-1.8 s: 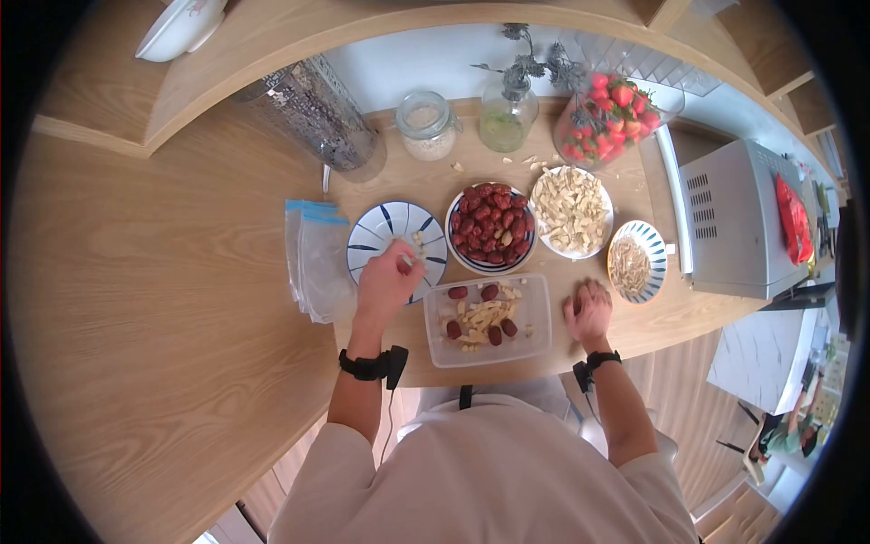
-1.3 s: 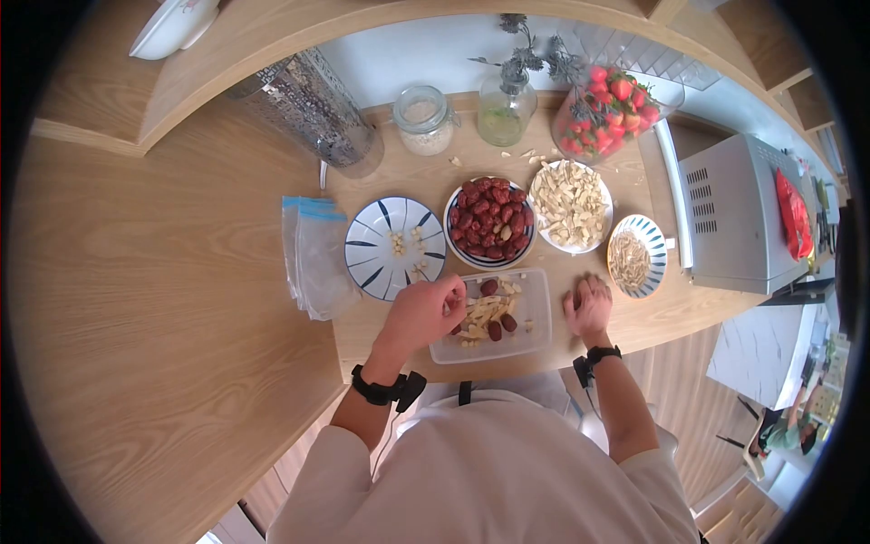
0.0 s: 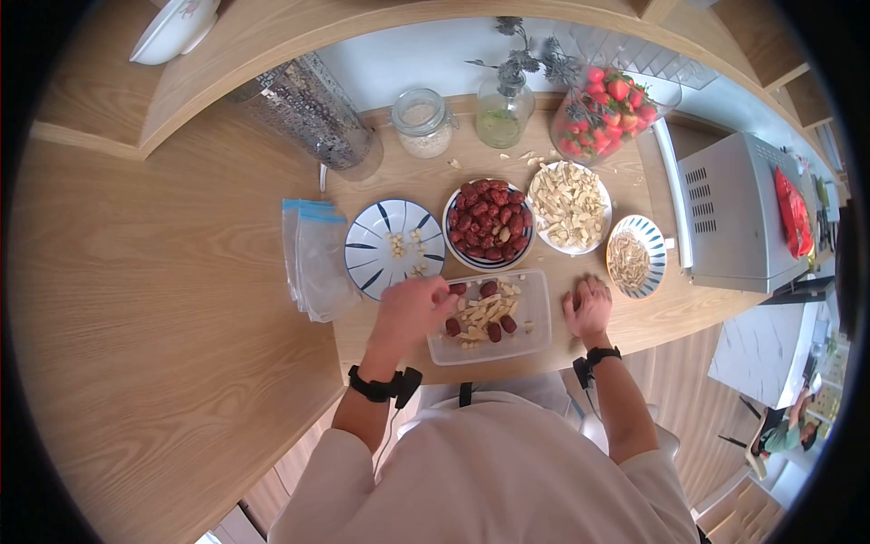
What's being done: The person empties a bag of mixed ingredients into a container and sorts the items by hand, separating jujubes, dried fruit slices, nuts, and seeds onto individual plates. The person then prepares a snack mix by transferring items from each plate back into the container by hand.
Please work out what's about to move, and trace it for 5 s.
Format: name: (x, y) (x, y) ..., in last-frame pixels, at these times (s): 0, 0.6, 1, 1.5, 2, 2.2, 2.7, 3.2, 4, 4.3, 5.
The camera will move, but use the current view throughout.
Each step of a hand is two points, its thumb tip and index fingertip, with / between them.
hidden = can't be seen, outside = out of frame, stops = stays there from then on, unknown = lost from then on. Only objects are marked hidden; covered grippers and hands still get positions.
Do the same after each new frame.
left hand: (452, 300)/(441, 296) (419, 272)/(411, 267) (426, 261)/(407, 239) (425, 250)/(412, 238) (419, 255)/(412, 250) (418, 258)/(412, 253) (414, 258)/(410, 257) (412, 260)/(409, 262) (424, 268)/(418, 268) (420, 272)/(417, 271) (419, 276)/(416, 271)

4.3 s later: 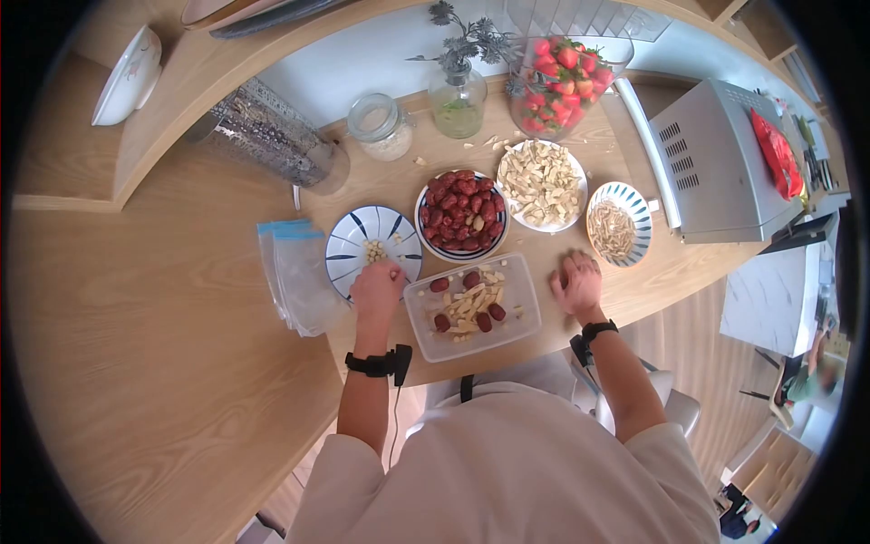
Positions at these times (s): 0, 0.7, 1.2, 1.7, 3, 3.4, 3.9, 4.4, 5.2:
pinch of small pale seeds: hidden hidden (386, 264) (452, 296) hidden hidden hidden hidden hidden
left hand: (401, 273)/(398, 273) (400, 278)/(397, 273) (392, 271)/(388, 268) (451, 301)/(446, 295) (435, 308)/(420, 317) (429, 307)/(418, 323) (454, 314)/(439, 325) (425, 319)/(419, 326) (414, 310)/(412, 317)
right hand: (556, 275)/(563, 260) (555, 275)/(564, 261) (556, 275)/(564, 261) (556, 274)/(564, 260) (557, 273)/(566, 265) (558, 274)/(565, 263) (576, 279)/(578, 281) (608, 260)/(613, 253) (519, 172)/(499, 150)

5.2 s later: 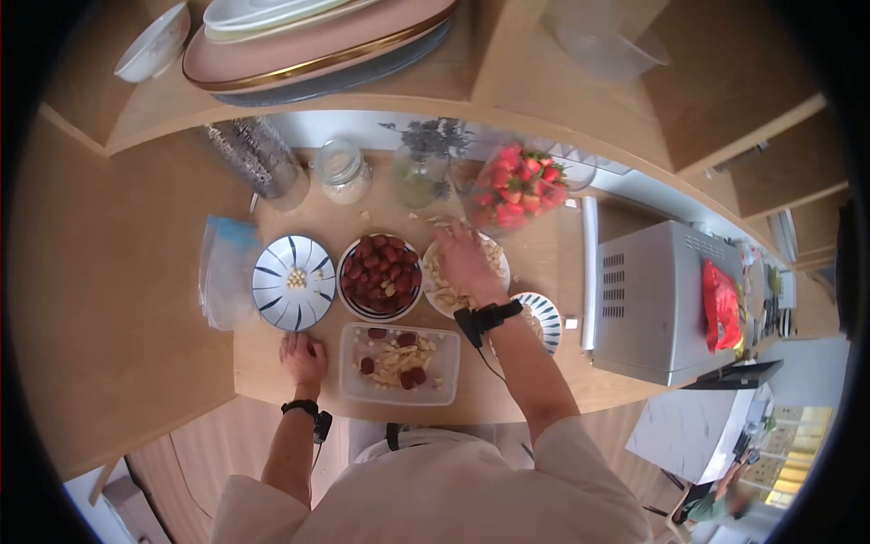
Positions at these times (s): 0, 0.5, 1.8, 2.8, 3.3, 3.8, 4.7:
right hand: (445, 257)/(435, 231) (450, 274)/(444, 251) (468, 280)/(481, 256) (456, 255)/(459, 250) (468, 251)/(468, 249) (476, 251)/(477, 246) (480, 255)/(481, 248)

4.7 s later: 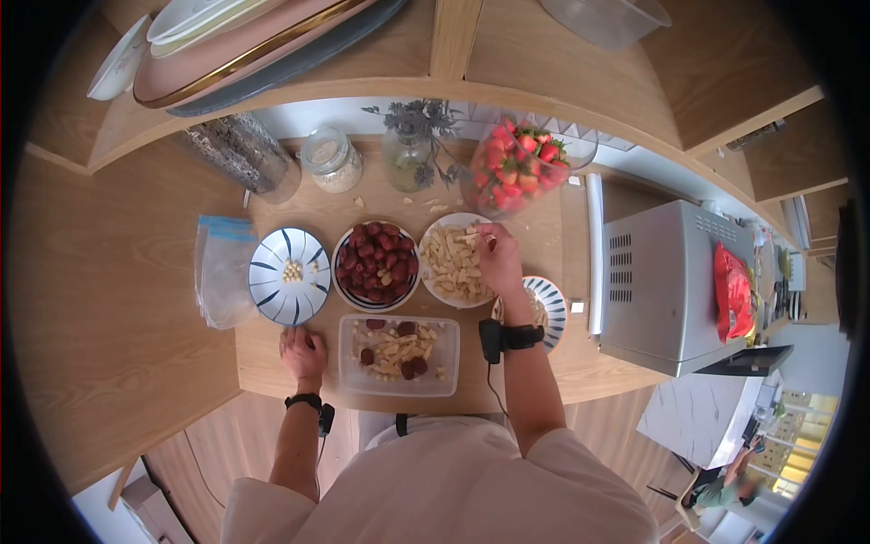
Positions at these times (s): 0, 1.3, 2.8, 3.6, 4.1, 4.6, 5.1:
pale dried slices: (472, 233) (474, 237) (475, 236) (427, 302) (387, 346) (365, 345) hidden
right hand: (478, 239)/(478, 232) (461, 252)/(478, 239) (477, 242)/(482, 238) (437, 291)/(432, 286) (394, 352)/(390, 345) (378, 352)/(372, 342) (402, 400)/(401, 388)

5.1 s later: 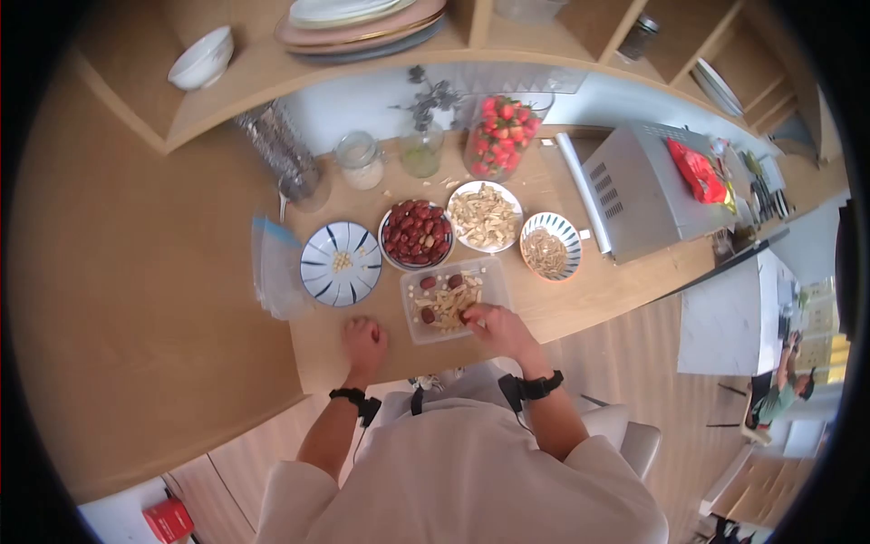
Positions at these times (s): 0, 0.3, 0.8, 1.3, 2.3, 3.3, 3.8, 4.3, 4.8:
long pale dried slices: hidden hidden hidden hidden hidden (490, 208) (491, 188) (494, 231) (482, 277)
left hand: (380, 328)/(375, 336) (383, 328)/(377, 336) (364, 311)/(362, 316) stops
right hand: (474, 325)/(470, 316) (505, 330)/(504, 321) (521, 292)/(519, 287) (490, 224)/(484, 214) (503, 215)/(503, 201) (495, 208)/(492, 203) (494, 193)/(494, 190) (493, 220)/(487, 219) (486, 275)/(484, 275)

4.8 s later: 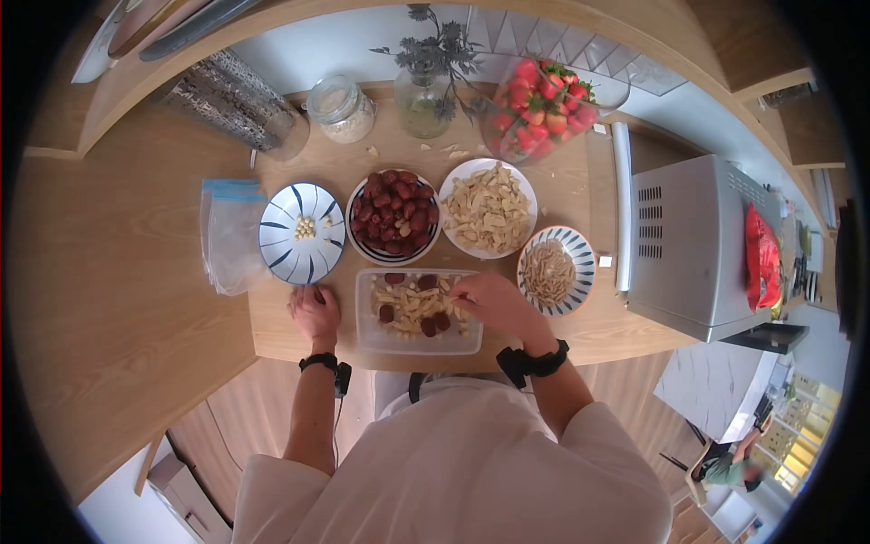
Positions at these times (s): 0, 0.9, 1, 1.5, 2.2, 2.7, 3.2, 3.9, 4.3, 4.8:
pale dried slices: hidden hidden hidden hidden hidden hidden (492, 222) (508, 205) (496, 229) (439, 316)
right hand: (458, 303)/(457, 298) (463, 292)/(465, 290) (464, 293)/(467, 291) (466, 313)/(466, 306) (495, 234)/(500, 216) (493, 230)/(497, 224) (495, 231)/(497, 222) (504, 211)/(505, 205) (495, 229)/(491, 222) (451, 317)/(438, 312)

